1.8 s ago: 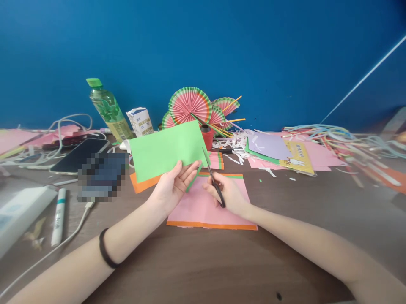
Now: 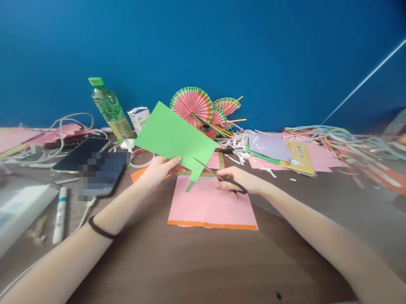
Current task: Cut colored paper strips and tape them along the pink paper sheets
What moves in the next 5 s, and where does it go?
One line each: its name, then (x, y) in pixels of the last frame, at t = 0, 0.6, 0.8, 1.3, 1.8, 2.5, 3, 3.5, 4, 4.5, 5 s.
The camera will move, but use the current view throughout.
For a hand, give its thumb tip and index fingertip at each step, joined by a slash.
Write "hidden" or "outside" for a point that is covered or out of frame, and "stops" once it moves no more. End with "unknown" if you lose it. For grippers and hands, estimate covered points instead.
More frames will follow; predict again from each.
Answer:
green paper sheet: (176, 138) (178, 140) (178, 139) (178, 140) (178, 140) (161, 152) (160, 155) (158, 158) stops
black-handled scissors: (221, 177) (220, 179) (219, 179) (218, 179) (218, 179) (256, 169) (259, 173) stops
large pink sheet with orange borders: (211, 202) (211, 202) (211, 202) (211, 202) (211, 202) (211, 202) (211, 202) (211, 202) (218, 210) (215, 215) (215, 217)
long green paper strip: (192, 183) (192, 183) (192, 183) (192, 183) (192, 183) (192, 183) (192, 183) (200, 170) (207, 173) (198, 174) (192, 174)
short green paper strip: hidden hidden hidden hidden hidden (202, 176) (202, 176) (202, 176) (207, 185) (207, 190) (207, 190)
left hand: (182, 158)/(183, 169) (184, 161)/(185, 172) (184, 162)/(185, 172) (184, 161)/(185, 172) (184, 162)/(185, 172) (157, 159)/(157, 163) (163, 154)/(160, 142) (196, 188)/(200, 176) (195, 184)/(199, 184) (184, 174)/(190, 176) (201, 192)/(203, 178)
right hand: (215, 189)/(225, 187) (214, 190)/(224, 189) (214, 189)/(222, 190) (214, 190)/(224, 189) (215, 190)/(222, 190) (248, 179)/(248, 167) (265, 178)/(255, 167) (228, 168)/(220, 169) (210, 185)/(207, 186) (208, 190)/(210, 189) (211, 188)/(214, 188)

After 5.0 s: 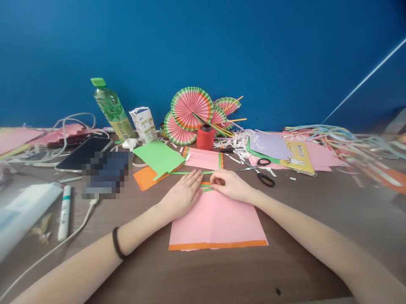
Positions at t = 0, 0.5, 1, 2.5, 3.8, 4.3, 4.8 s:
short green paper strip: (208, 189) (210, 188) (210, 191) (226, 176) (229, 176) stops
left hand: (202, 190)/(204, 177) (201, 190)/(204, 177) (200, 190)/(204, 177) (193, 195)/(209, 181) unknown
right hand: (212, 186)/(215, 187) (213, 189)/(215, 185) (212, 190)/(212, 190) (230, 172)/(230, 173) (226, 174)/(225, 173) (225, 175)/(226, 171) (226, 171)/(228, 170)

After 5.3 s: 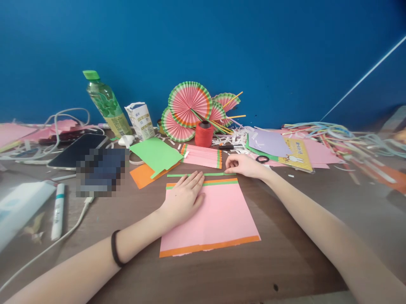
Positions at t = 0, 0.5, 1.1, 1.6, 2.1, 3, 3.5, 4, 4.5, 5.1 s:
left hand: (202, 193)/(204, 177) (202, 193)/(204, 177) (201, 193)/(204, 177) (202, 193)/(205, 176) (203, 193)/(204, 176) (202, 193)/(204, 177) (202, 193)/(204, 177) (202, 193)/(204, 177) (201, 193)/(204, 176) (192, 179)/(200, 177)
right hand: (225, 173)/(229, 170) (224, 173)/(229, 170) (225, 172)/(230, 170) (224, 171)/(229, 170) (224, 171)/(229, 169) (224, 172)/(229, 170) (224, 172)/(229, 170) (224, 172)/(229, 170) (224, 170)/(228, 170) (225, 163)/(228, 168)

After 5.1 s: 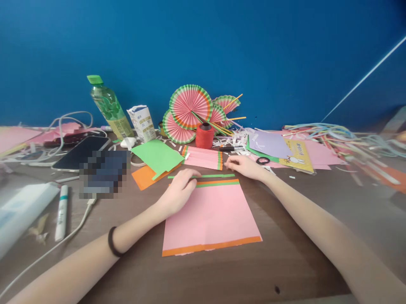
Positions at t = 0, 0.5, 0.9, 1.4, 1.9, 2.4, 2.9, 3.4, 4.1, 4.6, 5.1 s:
white tape roll: hidden hidden (169, 160) (170, 155) (172, 147) (174, 137) (177, 141) (191, 158) (186, 163) (187, 165) (190, 167)
orange paper piece: (147, 177) (147, 177) (160, 171) (161, 169) (167, 174) stops
left hand: (193, 181)/(201, 179) (171, 167)/(174, 165) (165, 160)/(167, 157) (169, 159)/(169, 163) unknown
right hand: (225, 164)/(229, 170) (225, 165)/(229, 170) (225, 165)/(229, 170) (225, 165)/(230, 170) (226, 163)/(229, 169) (222, 166)/(220, 165) (226, 159)/(222, 160) (213, 176)/(203, 160) (212, 178)/(202, 166) (211, 176)/(213, 177) (212, 177)/(214, 178)

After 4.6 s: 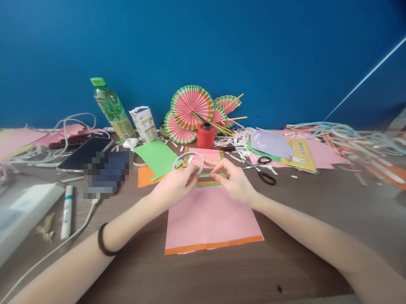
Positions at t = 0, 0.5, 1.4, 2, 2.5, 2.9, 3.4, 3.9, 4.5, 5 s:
long green paper strip: (202, 176) (202, 176) (202, 176) (202, 176) (185, 178) stops
white tape roll: (188, 165) (191, 167) (157, 160) stops
left hand: (194, 177)/(199, 175) (197, 174)/(203, 176) (170, 164)/(167, 165) (171, 171)/(171, 173) (172, 173)/(172, 175) (173, 175)/(173, 177) (171, 175)/(172, 178) (170, 176)/(172, 178) (170, 176)/(172, 179) (174, 178)/(173, 178)
right hand: (212, 175)/(214, 176) (214, 176)/(215, 178) (217, 164)/(221, 164) (190, 169)/(193, 172) (185, 177)/(186, 180) stops

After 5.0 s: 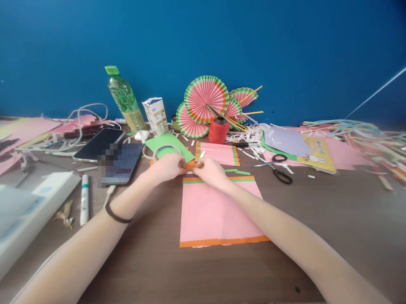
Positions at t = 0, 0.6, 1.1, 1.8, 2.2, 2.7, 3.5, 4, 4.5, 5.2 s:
long green paper strip: (200, 172) (200, 172) (200, 172) (201, 169) (211, 167) stops
white tape roll: (167, 154) (167, 154) (167, 154) (168, 155) (175, 149) (189, 149) (187, 152) (188, 153) (188, 154) (172, 151)
left hand: (186, 171)/(184, 171) (184, 171)/(184, 171) (185, 171)/(184, 171) (172, 167)/(171, 165) (177, 156)/(177, 157) (198, 155)/(197, 149) (190, 156)/(197, 151) (191, 157)/(199, 150) (188, 156)/(198, 149) (188, 157)/(193, 157)
right hand: (195, 171)/(196, 173) (196, 171)/(196, 172) (198, 171)/(202, 169) (202, 168)/(200, 170) (201, 162)/(198, 166) (199, 152)/(191, 140) (199, 153)/(204, 153) (203, 156)/(210, 155) (208, 154)/(215, 154) (217, 158)/(220, 159)

